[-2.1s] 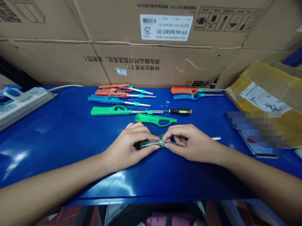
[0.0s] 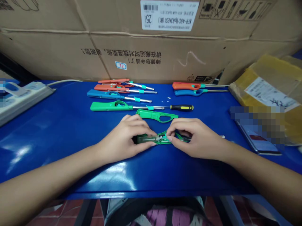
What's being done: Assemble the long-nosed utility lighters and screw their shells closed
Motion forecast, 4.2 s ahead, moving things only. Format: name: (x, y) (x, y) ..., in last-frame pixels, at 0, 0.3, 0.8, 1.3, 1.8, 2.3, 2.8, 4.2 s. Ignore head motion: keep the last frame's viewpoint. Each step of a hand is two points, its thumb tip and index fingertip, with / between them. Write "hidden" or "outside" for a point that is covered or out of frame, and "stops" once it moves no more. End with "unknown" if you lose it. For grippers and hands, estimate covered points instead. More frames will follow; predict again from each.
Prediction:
left hand: (155, 143)/(158, 137) (153, 146)/(156, 139) (151, 144)/(157, 141) (153, 142)/(155, 138) (149, 133)/(150, 132) (154, 135)/(154, 132) (151, 134)/(152, 132) (146, 118)/(148, 115)
right hand: (172, 138)/(170, 140) (171, 135)/(167, 134) (168, 141)/(161, 137) (166, 152)/(157, 143) (189, 134)/(193, 134) (184, 137)/(188, 136) (180, 134)/(184, 135) (186, 116)/(185, 118)

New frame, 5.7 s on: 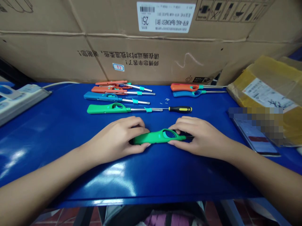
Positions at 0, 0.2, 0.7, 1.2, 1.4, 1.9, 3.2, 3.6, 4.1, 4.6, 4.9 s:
green utility lighter: (159, 138) (159, 138) (159, 137) (159, 136) (153, 136) (153, 136) (153, 136) (153, 136) (153, 136) (153, 136) (156, 135)
green lighter shell half: (158, 136) (158, 136) (158, 135) (158, 134) (158, 127) (156, 126) (150, 124) stops
left hand: (148, 145)/(150, 136) (148, 143)/(151, 135) (149, 143)/(151, 134) (149, 140)/(152, 132) (149, 135)/(152, 126) (148, 133)/(150, 125) (147, 129)/(145, 123) stops
right hand: (172, 142)/(171, 136) (172, 142)/(170, 135) (171, 141)/(169, 134) (171, 138)/(168, 130) (172, 130)/(168, 122) (171, 133)/(167, 122) (166, 154)/(157, 133) (166, 160)/(157, 134) (173, 149)/(161, 127) (176, 147)/(163, 127) (176, 148)/(162, 139)

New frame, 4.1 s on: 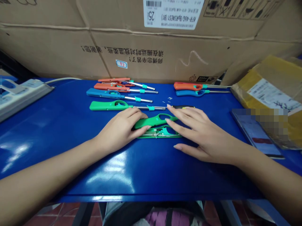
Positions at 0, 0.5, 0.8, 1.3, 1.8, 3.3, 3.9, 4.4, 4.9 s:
green utility lighter: (158, 133) (158, 133) (159, 133) (161, 134) (160, 134) (162, 132) (163, 131) (163, 138) (160, 133)
green lighter shell half: (154, 121) (154, 121) (154, 121) (159, 125) (159, 131) hidden hidden hidden hidden
left hand: (150, 127)/(147, 120) (150, 127)/(146, 120) (149, 127)/(147, 120) (150, 132)/(150, 124) (151, 138)/(152, 129) (151, 138)/(152, 131) (152, 138)/(155, 133) (159, 145)/(164, 140) (159, 125)/(147, 144)
right hand: (176, 148)/(165, 126) (179, 145)/(166, 125) (178, 147)/(165, 138) (179, 130)/(175, 121) (180, 136)/(181, 134) (179, 135)/(176, 129) (178, 132)/(176, 129) (170, 139)/(170, 137) (173, 137)/(166, 124)

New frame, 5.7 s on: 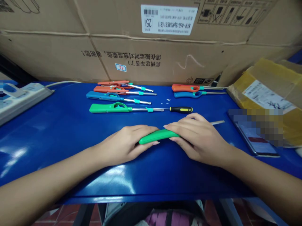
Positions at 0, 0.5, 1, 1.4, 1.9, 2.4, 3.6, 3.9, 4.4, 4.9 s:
green utility lighter: (159, 135) (159, 143) (163, 135) (163, 132) (162, 143) (161, 139) (158, 134) (155, 121) (158, 131) (158, 130)
left hand: (156, 145)/(162, 134) (157, 151)/(155, 145) (151, 144)/(148, 136) (147, 139)/(147, 134) (158, 152)/(161, 143) (158, 147)/(159, 137) (156, 141)/(157, 136) (147, 128)/(137, 138) (155, 132)/(152, 145) (156, 131)/(147, 141)
right hand: (172, 138)/(165, 131) (168, 143)/(164, 141) (179, 133)/(180, 134) (177, 133)/(182, 134) (167, 144)/(164, 142) (171, 139)/(164, 137) (170, 137)/(170, 129) (186, 120)/(183, 112) (181, 126)/(177, 125) (180, 127)/(177, 127)

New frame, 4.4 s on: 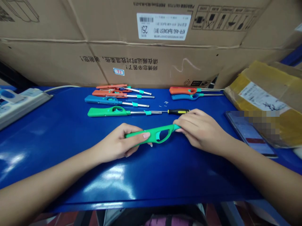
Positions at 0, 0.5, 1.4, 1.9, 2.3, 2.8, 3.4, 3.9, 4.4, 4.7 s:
green utility lighter: (156, 134) (155, 133) (157, 134) (156, 139) (155, 140) (156, 134) (157, 135) (157, 139) (186, 97) (183, 96)
left hand: (153, 136)/(150, 149) (153, 135)/(145, 145) (150, 141)/(152, 136) (151, 145)/(153, 141) (151, 146)/(151, 143) (149, 139)/(155, 130) (153, 141)/(154, 132) (158, 144)/(154, 143) (114, 116)/(117, 109) (107, 121)/(114, 113)
right hand: (178, 129)/(174, 128) (178, 130)/(175, 130) (176, 134)/(173, 131) (177, 139)/(175, 140) (175, 140)/(175, 142) (175, 134)/(172, 129) (171, 138)/(169, 133) (162, 149)/(159, 133) (186, 106)/(189, 100) (185, 100)/(185, 96)

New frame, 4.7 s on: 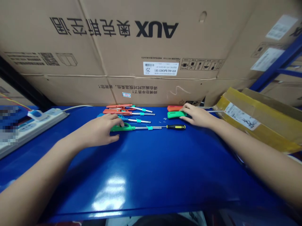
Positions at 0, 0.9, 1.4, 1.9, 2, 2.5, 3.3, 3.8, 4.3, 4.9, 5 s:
green utility lighter: (123, 127) (122, 128) (133, 145) (152, 148) (153, 148) (159, 155) (160, 158) (161, 160) stops
clear lighter fuel tank: hidden hidden hidden hidden hidden (148, 157) (151, 158) (152, 160) (154, 159) (153, 150) (153, 150)
left hand: (118, 135)/(123, 128) (116, 132)/(120, 127) (128, 152)/(133, 140) (141, 156)/(145, 146) (141, 155)/(145, 148) (149, 145)/(154, 139) (153, 166)/(152, 156) (155, 167)/(157, 158) (155, 158)/(154, 159) (154, 154)/(153, 150) (154, 153)/(154, 147)
right hand: (181, 117)/(180, 114) (183, 113)/(177, 111) (168, 143)/(162, 136) (181, 152)/(183, 150) (180, 154)/(182, 151) (172, 144)/(176, 145) (170, 159)/(171, 155) (172, 159)/(173, 157) (172, 151)/(175, 151) (172, 155)/(174, 154) (172, 152)/(173, 152)

